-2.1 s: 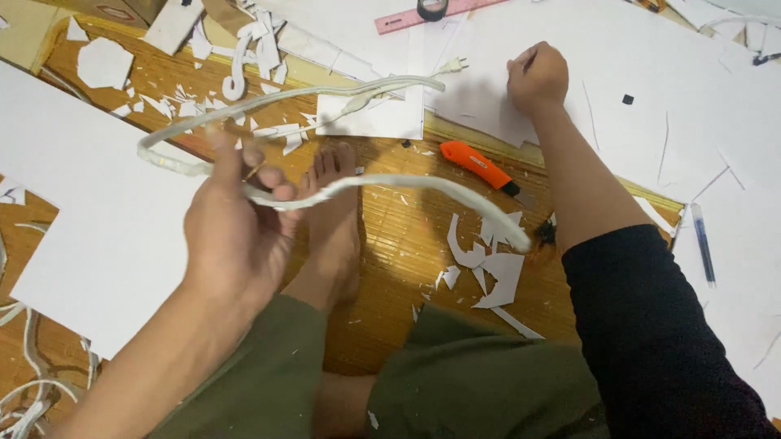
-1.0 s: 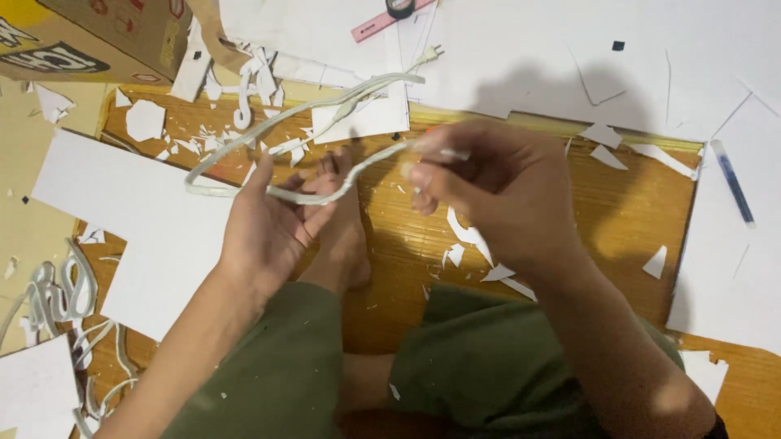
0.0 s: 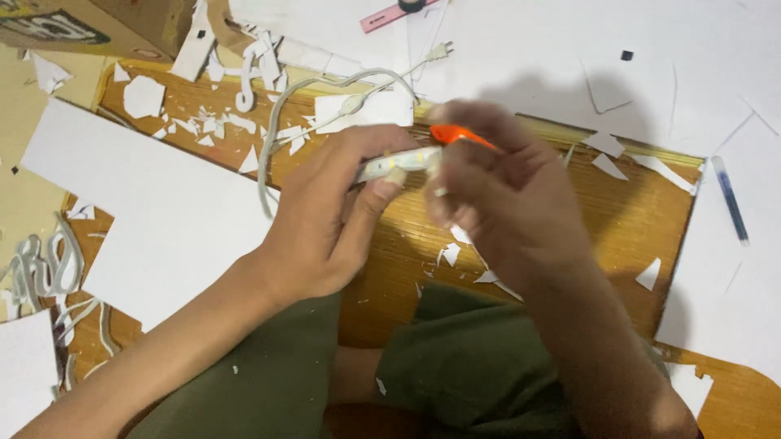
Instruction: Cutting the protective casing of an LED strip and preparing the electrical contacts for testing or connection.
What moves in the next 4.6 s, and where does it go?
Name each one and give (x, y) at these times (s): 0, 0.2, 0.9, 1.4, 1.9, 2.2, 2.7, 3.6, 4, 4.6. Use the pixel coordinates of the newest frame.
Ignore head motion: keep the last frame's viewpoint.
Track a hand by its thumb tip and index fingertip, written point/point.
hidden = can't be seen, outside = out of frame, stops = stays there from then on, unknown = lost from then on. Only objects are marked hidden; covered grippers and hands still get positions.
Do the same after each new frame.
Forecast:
white LED strip: (388, 166) (382, 182) (372, 214) (370, 235) (362, 242) (364, 242) (366, 240) (345, 217) (352, 217) (343, 213)
small white two-pin connector: hidden hidden (442, 196) (449, 192) (453, 232) (444, 244) (435, 240) (394, 219) (406, 225) (399, 243)
left hand: (391, 176)/(406, 140) (374, 180)/(398, 165) (344, 226)/(338, 290) (339, 227)/(350, 247) (328, 235)/(335, 250) (331, 237)/(338, 249) (335, 232)/(341, 252) (376, 218)/(381, 204) (394, 227)/(396, 217) (397, 224)/(374, 239)
right hand: (446, 174)/(444, 120) (501, 144)/(497, 116) (461, 193)/(456, 176) (467, 184)/(454, 178) (460, 207)/(460, 150) (459, 220)/(473, 149) (453, 227)/(469, 155) (407, 236)/(410, 188) (405, 253)/(409, 245) (394, 263)/(404, 256)

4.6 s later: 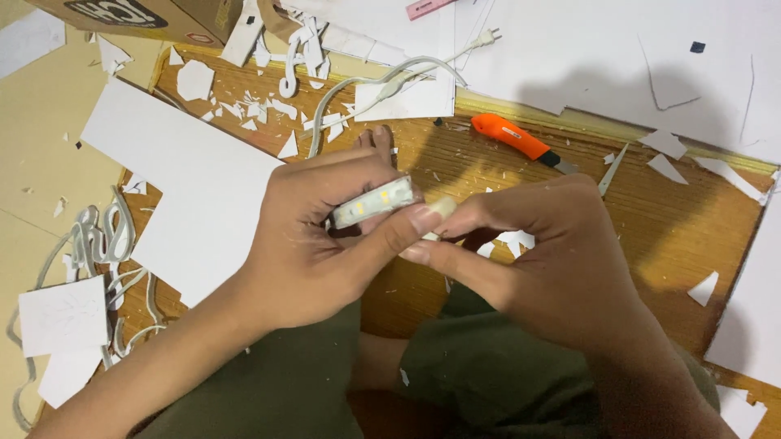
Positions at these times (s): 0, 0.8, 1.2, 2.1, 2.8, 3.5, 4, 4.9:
white LED strip: (372, 204) (397, 208) (378, 217) (352, 214) (359, 212) (366, 210) (369, 206) (372, 201)
small white two-pin connector: (431, 237) hidden hidden (414, 262) (410, 246) (418, 239) (419, 231) (422, 224)
left hand: (429, 216)/(403, 232) (397, 222)/(417, 199) (408, 219)/(417, 173) (415, 259)/(410, 232) (424, 263)/(412, 226) (417, 244)/(412, 224) (408, 231)/(410, 227) (413, 217)/(413, 220)
right hand: (424, 257)/(435, 250) (437, 244)/(441, 230) (435, 222)/(433, 215) (447, 271)/(453, 250) (444, 261)/(455, 241) (447, 254)/(456, 233) (448, 247)/(463, 229) (452, 238)/(464, 222)

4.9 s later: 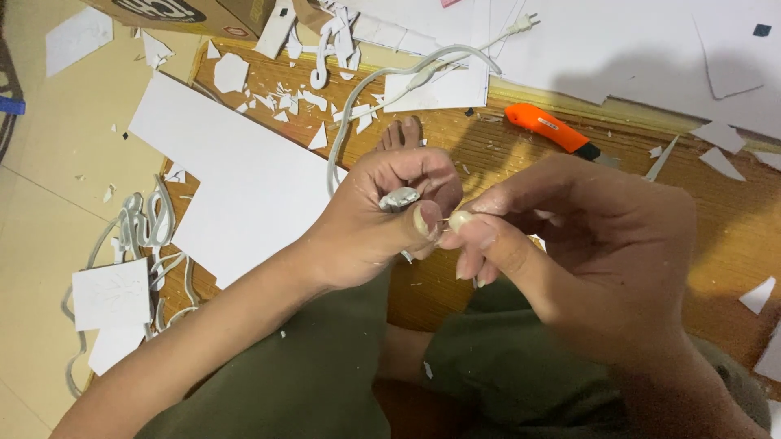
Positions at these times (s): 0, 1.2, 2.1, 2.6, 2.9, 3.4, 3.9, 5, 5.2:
left hand: (439, 214)/(439, 218) (423, 216)/(434, 217) (440, 207)/(431, 217) (438, 210)/(437, 213) (436, 208)/(436, 216) (432, 197)/(427, 212) stops
right hand: (479, 237)/(492, 220) (479, 239)/(490, 222) (481, 224)/(493, 213) (479, 223)/(491, 212) (478, 223)/(489, 212) (478, 221)/(490, 211) (474, 225)/(484, 218) stops

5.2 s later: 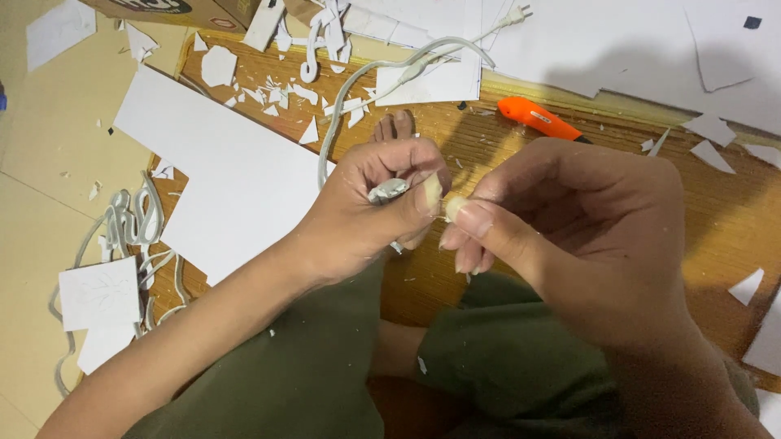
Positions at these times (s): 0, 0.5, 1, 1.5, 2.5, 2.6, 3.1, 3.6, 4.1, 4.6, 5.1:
white LED strip: (387, 191) (382, 192) (380, 190) (360, 182) (382, 215) (386, 215) (389, 207) (406, 191) (409, 192) (420, 191) (417, 187)
small white two-pin connector: (447, 211) (448, 209) (454, 202) (456, 171) (455, 187) (458, 191) (495, 171) (475, 215) (454, 215) (459, 208) (454, 204)
left hand: (438, 195)/(439, 201) (436, 197)/(436, 204) (435, 189)/(436, 199) (425, 163)/(431, 188) (423, 209)/(447, 172) (425, 213)/(450, 174) (426, 212)/(445, 191) (391, 149)/(387, 217) (415, 150)/(383, 212) (423, 147)/(386, 216) (416, 146)/(388, 205)
right hand: (477, 223)/(484, 211) (475, 219)/(484, 213) (481, 215)/(492, 204) (464, 210)/(490, 176) (472, 196)/(466, 192) (475, 193)/(467, 195) (512, 164)/(497, 185) (493, 199)/(475, 232) (478, 201)/(451, 217) (478, 197)/(461, 220) (466, 198)/(462, 222)

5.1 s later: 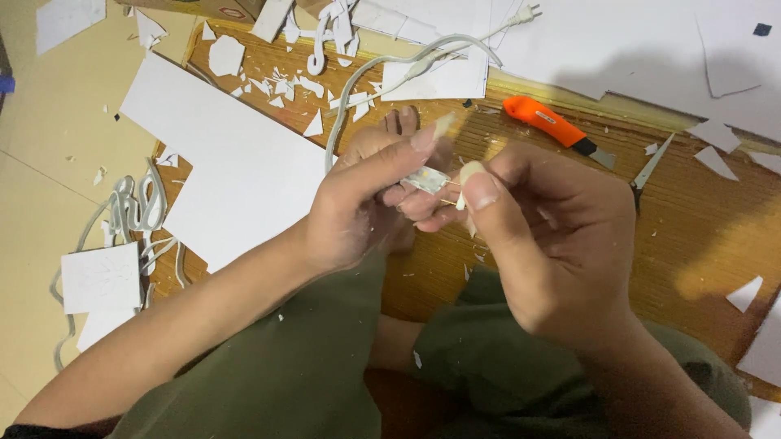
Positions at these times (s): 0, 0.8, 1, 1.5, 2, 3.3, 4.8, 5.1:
white LED strip: (425, 180) (430, 182) (433, 182) (432, 172) (428, 179) (432, 177) (442, 181) (440, 173)
small white two-pin connector: (461, 199) (464, 197) (467, 196) (511, 186) (471, 196) (458, 190) (460, 189) (460, 182)
left hand: (423, 139)/(395, 199) (418, 149)/(382, 219) (421, 150)/(418, 221) (416, 149)/(450, 170) (420, 149)/(437, 194) (423, 152)/(443, 183) (434, 157)/(438, 195) (433, 153)/(448, 179)
right hand: (475, 192)/(469, 217) (480, 188)/(476, 225) (483, 192)/(475, 221) (530, 168)/(516, 207) (488, 185)/(472, 214) (468, 182)/(464, 207) (471, 177)/(461, 206) (472, 173)/(464, 199)

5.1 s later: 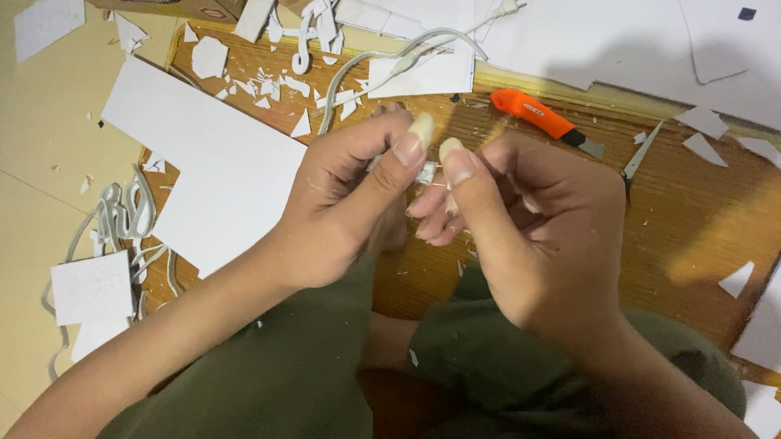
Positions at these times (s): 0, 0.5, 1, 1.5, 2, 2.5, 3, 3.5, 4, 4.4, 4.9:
white LED strip: (423, 173) (422, 182) (428, 177) (433, 173) (435, 170) (418, 174) (384, 152) (387, 145) (400, 193) (406, 197) (408, 203)
small white two-pin connector: (447, 180) (440, 186) (444, 179) (447, 174) (447, 171) (443, 181) (447, 295) hidden hidden hidden hidden
left hand: (414, 153)/(432, 179) (414, 159)/(412, 197) (420, 155)/(416, 193) (427, 155)/(424, 191) (430, 151)/(418, 191) (405, 144)/(411, 192) (382, 127)/(377, 174) (379, 118)/(388, 156) (422, 155)/(406, 207) (430, 161)/(416, 209) (432, 167)/(419, 222)
right hand: (455, 172)/(449, 199) (452, 174)/(442, 225) (456, 168)/(458, 225) (459, 160)/(457, 216) (458, 161)/(451, 205) (478, 166)/(456, 270) (489, 154)/(465, 209) (455, 235)/(470, 220) (443, 216)/(439, 205) (454, 223)/(443, 211) (422, 248)/(413, 246)

